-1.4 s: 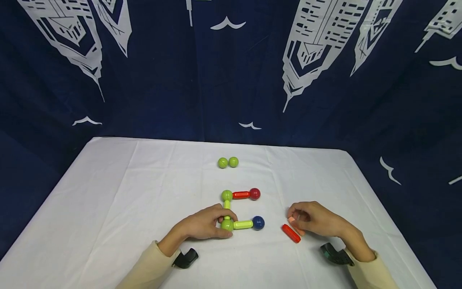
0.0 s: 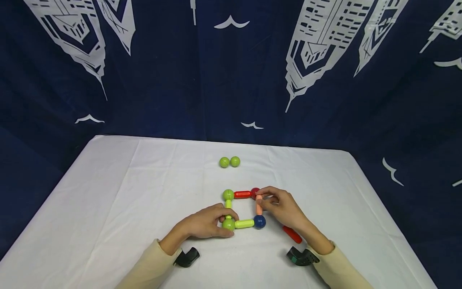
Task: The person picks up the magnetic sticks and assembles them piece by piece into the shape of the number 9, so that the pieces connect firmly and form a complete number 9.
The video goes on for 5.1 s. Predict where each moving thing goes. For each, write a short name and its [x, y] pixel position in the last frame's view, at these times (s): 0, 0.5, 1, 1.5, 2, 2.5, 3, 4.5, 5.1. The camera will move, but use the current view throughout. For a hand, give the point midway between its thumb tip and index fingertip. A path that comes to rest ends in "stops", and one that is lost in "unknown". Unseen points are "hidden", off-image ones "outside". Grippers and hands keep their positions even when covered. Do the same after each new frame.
red magnetic stick: [292, 234] [292, 234] [292, 234] [292, 234] [292, 234] [292, 234] [285, 232] [266, 232] [264, 232]
left hand: [241, 230] [241, 230] [242, 227] [241, 223] [240, 220] [241, 219] [241, 215] [240, 210] [240, 210]
right hand: [261, 199] [262, 199] [262, 197] [270, 204] [292, 223] [292, 232] [285, 229] [269, 222] [266, 221]

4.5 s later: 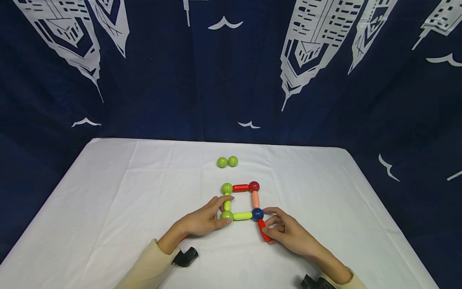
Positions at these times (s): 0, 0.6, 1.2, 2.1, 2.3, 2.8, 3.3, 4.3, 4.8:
green magnetic ball: [222, 162] [222, 162] [222, 162] [222, 162] [222, 162] [222, 163] [221, 165] [259, 253] [263, 252]
left hand: [238, 209] [238, 209] [238, 210] [225, 167] [225, 160] [228, 163] [229, 164] [270, 251] [275, 250]
right hand: [267, 221] [264, 219] [264, 217] [262, 213] stops

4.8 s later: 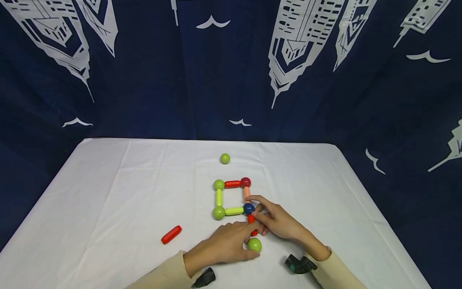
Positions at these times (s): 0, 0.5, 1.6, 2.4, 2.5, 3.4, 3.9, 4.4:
red magnetic stick: [171, 234] [171, 234] hidden [172, 234] [171, 232] [213, 237] [231, 240] [237, 243]
left hand: [266, 244] [265, 242] [205, 230] [182, 234] [181, 233] [219, 238] [238, 242] [245, 244]

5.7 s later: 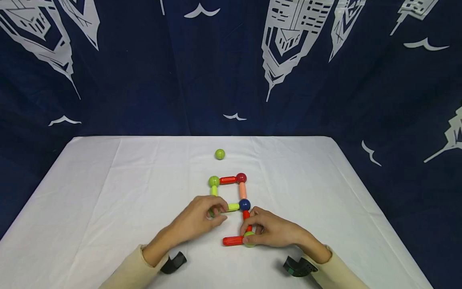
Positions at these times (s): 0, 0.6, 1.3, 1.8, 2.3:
green magnetic ball: [219, 154] [219, 154] [216, 156] [213, 174] [213, 236]
left hand: [232, 215] [222, 153] [224, 154] [222, 175] [222, 238]

